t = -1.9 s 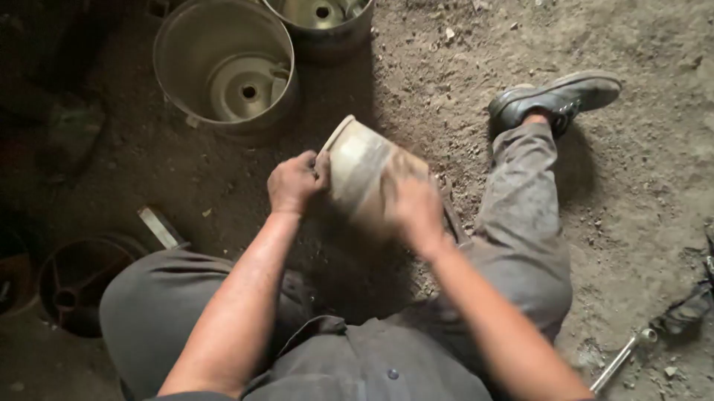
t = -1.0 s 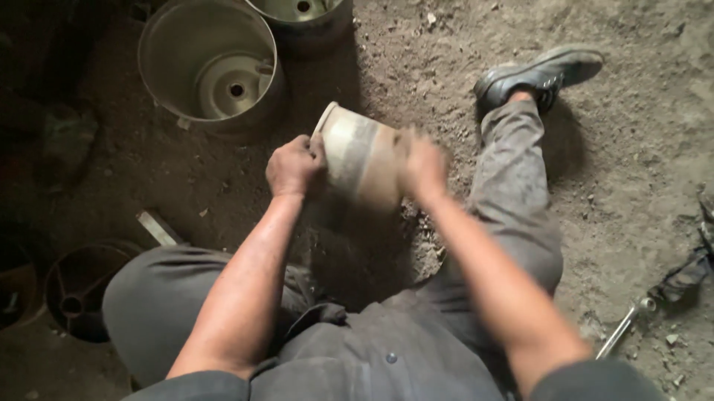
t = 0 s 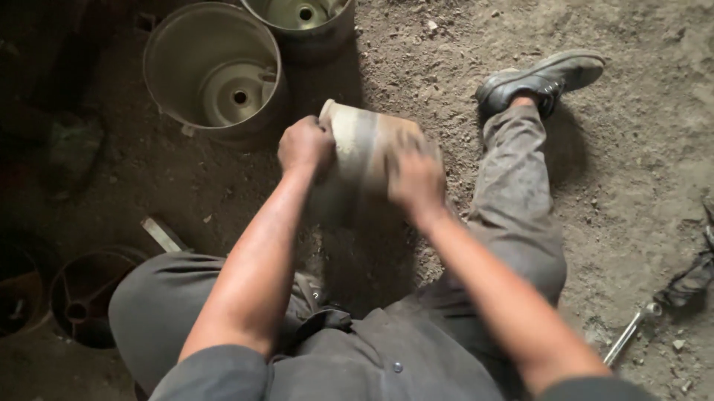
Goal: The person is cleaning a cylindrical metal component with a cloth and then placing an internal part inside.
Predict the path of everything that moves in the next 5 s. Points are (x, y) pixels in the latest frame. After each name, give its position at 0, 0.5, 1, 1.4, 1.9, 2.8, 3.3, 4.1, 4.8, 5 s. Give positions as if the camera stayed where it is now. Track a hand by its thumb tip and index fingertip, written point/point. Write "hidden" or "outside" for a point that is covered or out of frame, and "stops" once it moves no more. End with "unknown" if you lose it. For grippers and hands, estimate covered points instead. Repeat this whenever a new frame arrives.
rusty cylindrical metal housing: (359, 163) (361, 154) (365, 151) (362, 151) (364, 155) (367, 154) (363, 169) (359, 150) (348, 149) (373, 174)
brown sandpaper piece: (406, 141) (394, 151) (394, 152) (395, 152) (394, 189) (407, 169) (436, 124) (397, 225) (395, 227) (384, 237)
purple-gray cloth rag: hidden (284, 157) (286, 148) (285, 145) (283, 151) hidden hidden (404, 129) (416, 139) (356, 141)
left hand: (325, 120)/(321, 128) (333, 101)/(325, 117) (340, 97)/(330, 114) (340, 100)/(330, 112) (338, 104)/(328, 117) (330, 104)/(321, 119) (320, 137)/(313, 151) (443, 172)/(434, 163) (428, 142)/(416, 139) (370, 112)/(366, 107)
right hand: (390, 156)/(393, 142) (380, 174)/(377, 144) (386, 202)/(377, 180) (378, 185)/(370, 157) (399, 201)/(391, 175) (399, 176)/(400, 153) (443, 118)/(429, 122) (393, 209)/(398, 205) (393, 215)/(400, 215) (381, 226)/(395, 229)

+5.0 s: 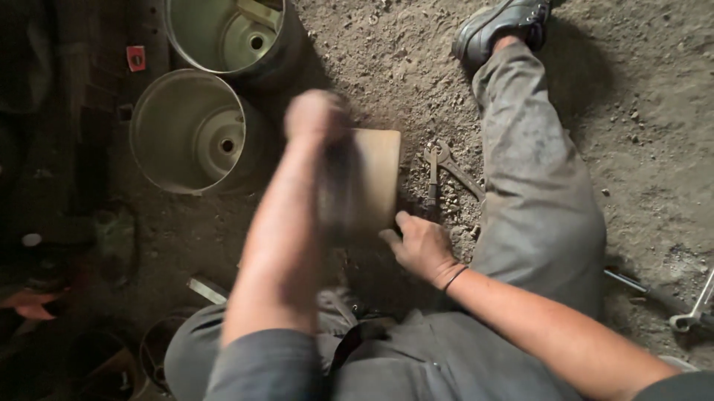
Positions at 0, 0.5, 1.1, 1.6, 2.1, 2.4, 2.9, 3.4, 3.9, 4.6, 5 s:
rusty cylindrical metal housing: (359, 180) (342, 196) (357, 198) (338, 175) (336, 187) (329, 195) (338, 189) (339, 183) (340, 183) (338, 189) (332, 193)
brown sandpaper piece: (390, 238) (425, 270) (419, 240) (416, 168) (371, 191) (363, 152) (379, 165) (385, 176) (387, 184) (372, 146) (346, 160)
purple-gray cloth rag: (338, 150) hidden hidden hidden (267, 236) stops
left hand: (340, 117)/(336, 113) (294, 174)/(300, 185) (311, 189)/(318, 193) (291, 171)/(293, 183) (291, 163)/(294, 178) (291, 165)/(293, 182) (290, 162)/(293, 179) (285, 164)/(289, 179) (286, 164)/(293, 182) stops
right hand: (384, 229)/(401, 227) (407, 245)/(417, 236) (413, 214)/(402, 198) (425, 162)/(424, 145) (363, 217)/(359, 212) (363, 165)/(357, 158) (375, 191)/(363, 172) (373, 205)/(366, 184) (368, 207)/(367, 187) (356, 168)/(353, 157) (334, 185)/(325, 174)

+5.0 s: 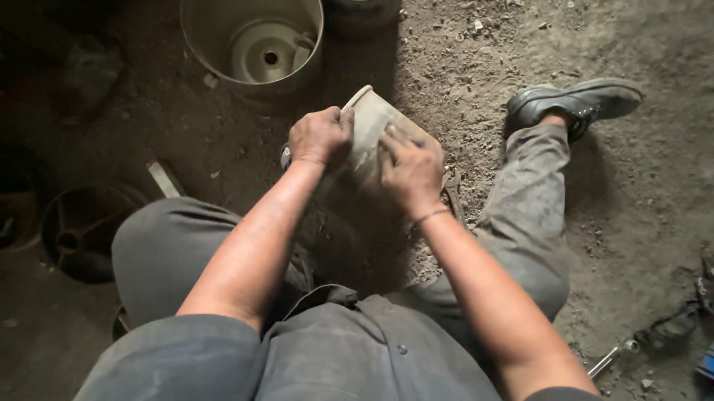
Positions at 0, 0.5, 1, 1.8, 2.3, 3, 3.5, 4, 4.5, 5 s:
rusty cylindrical metal housing: (368, 158) (370, 157) (375, 157) (365, 165) (372, 164) (361, 159) (383, 148) (367, 156) (367, 163) (387, 147)
brown sandpaper piece: (406, 136) (408, 147) (394, 133) (373, 111) (373, 110) (373, 108) (358, 140) (368, 112) (365, 132) (362, 151)
left hand: (353, 109)/(342, 124) (353, 110)/(343, 125) (351, 112)/(341, 128) (346, 106)/(344, 122) (349, 111)/(342, 132) (343, 108)/(340, 130) (340, 101)/(342, 130) (341, 115)/(337, 135) (332, 135)/(325, 152) (346, 104)/(352, 120)
right hand: (381, 151)/(379, 137) (386, 171)/(382, 148) (417, 149)/(413, 142) (359, 131)/(358, 108) (375, 92)/(375, 94) (358, 118)/(357, 106) (343, 163)/(340, 139) (349, 128)/(350, 111) (371, 100)/(374, 107) (338, 181)/(334, 169)

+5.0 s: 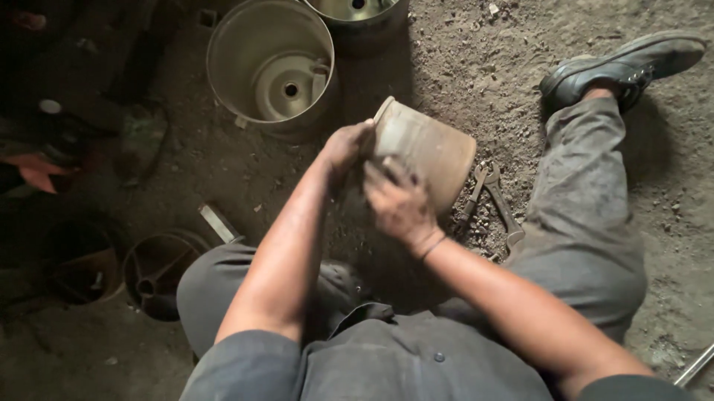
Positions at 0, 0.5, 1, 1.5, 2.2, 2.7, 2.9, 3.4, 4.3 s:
rusty cylindrical metal housing: (415, 156) (420, 159) (417, 156) (418, 158) (411, 158) (406, 160) (404, 168) (413, 176) (418, 190)
brown sandpaper piece: (390, 167) (402, 156) (390, 174) (374, 193) (393, 134) (452, 121) (446, 126) (442, 122) (460, 195)
purple-gray cloth rag: hidden hidden hidden hidden hidden hidden (380, 47) (390, 161) (380, 149)
left hand: (368, 122)/(376, 136) (391, 110)/(388, 126) (392, 110)/(388, 124) (392, 110)/(387, 125) (382, 108)/(387, 128) (375, 96)/(371, 122) (369, 20)/(373, 47) (381, 169)/(385, 138) (391, 155)/(383, 149)
right hand: (371, 201)/(366, 190) (382, 184)/(378, 169) (383, 219)/(363, 201) (379, 231)/(373, 218) (385, 166)/(382, 171) (465, 110)/(464, 114) (457, 126)/(455, 127) (453, 119)/(460, 122) (459, 189)/(460, 187)

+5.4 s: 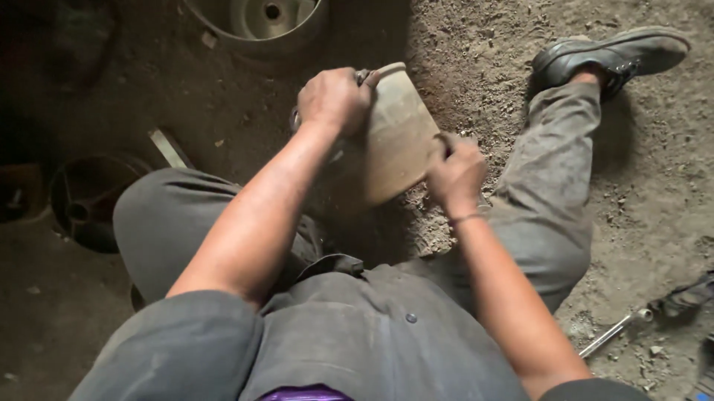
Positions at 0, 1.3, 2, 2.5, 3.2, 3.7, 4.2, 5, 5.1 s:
rusty cylindrical metal housing: (379, 143) (372, 148) (375, 149) (376, 150) (382, 152) (382, 153) (394, 134) stops
brown sandpaper piece: (443, 143) (418, 109) (424, 125) (421, 111) (417, 138) (447, 166) (461, 136) (466, 145) (467, 131)
purple-gray cloth rag: (361, 77) (345, 91) (347, 94) (350, 94) (349, 97) (351, 95) (370, 61) stops
left hand: (379, 75)/(353, 88) (358, 89)/(347, 99) (361, 93)/(347, 103) (365, 94)/(350, 102) (363, 96)/(352, 102) (364, 92)/(352, 102) (376, 68)/(362, 81) (375, 64)/(362, 77) (376, 58)/(362, 78)
right hand: (436, 141)/(435, 137) (416, 108)/(415, 107) (422, 122)/(418, 117) (423, 121)/(424, 97) (408, 152)/(404, 132) (423, 174)/(422, 156) (424, 158)/(427, 132) (435, 158)/(437, 130) (438, 145)/(438, 128)

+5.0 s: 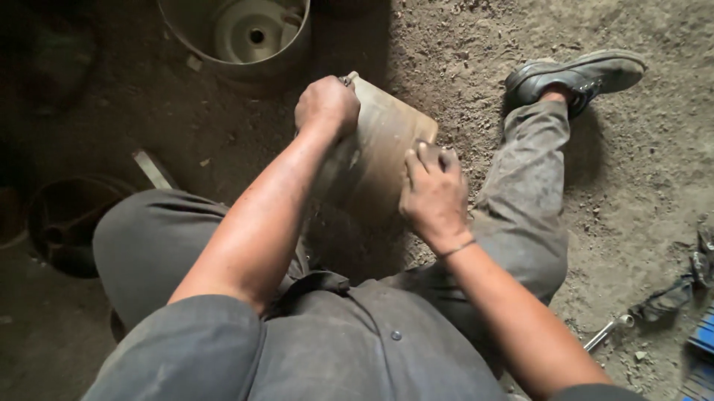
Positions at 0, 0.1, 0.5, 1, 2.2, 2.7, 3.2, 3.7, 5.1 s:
rusty cylindrical metal housing: (374, 150) (375, 145) (374, 148) (373, 150) (369, 150) (371, 155) (378, 146) (386, 136) (369, 151)
brown sandpaper piece: (440, 156) (440, 144) (433, 151) (415, 126) (430, 134) (430, 116) (458, 162) (455, 168) hidden
flat metal blade with dark handle: (420, 196) (420, 196) (420, 196) (420, 196) (420, 196) (420, 196) (420, 196) (435, 165) (403, 128)
left hand: (352, 82)/(340, 94) (352, 76)/(340, 94) (350, 81)/(339, 93) (353, 78)/(340, 93) (355, 80)/(340, 92) (351, 86)/(336, 97) (353, 95)/(349, 78) (359, 92)/(342, 70) (339, 92)/(336, 92)
right hand: (411, 169)/(411, 143) (414, 156)/(413, 141) (403, 167)/(404, 150) (392, 145)/(389, 130) (412, 139)/(413, 116) (426, 116)/(429, 121) (467, 175)/(447, 176) (422, 188)/(433, 196) (424, 153)/(424, 134)

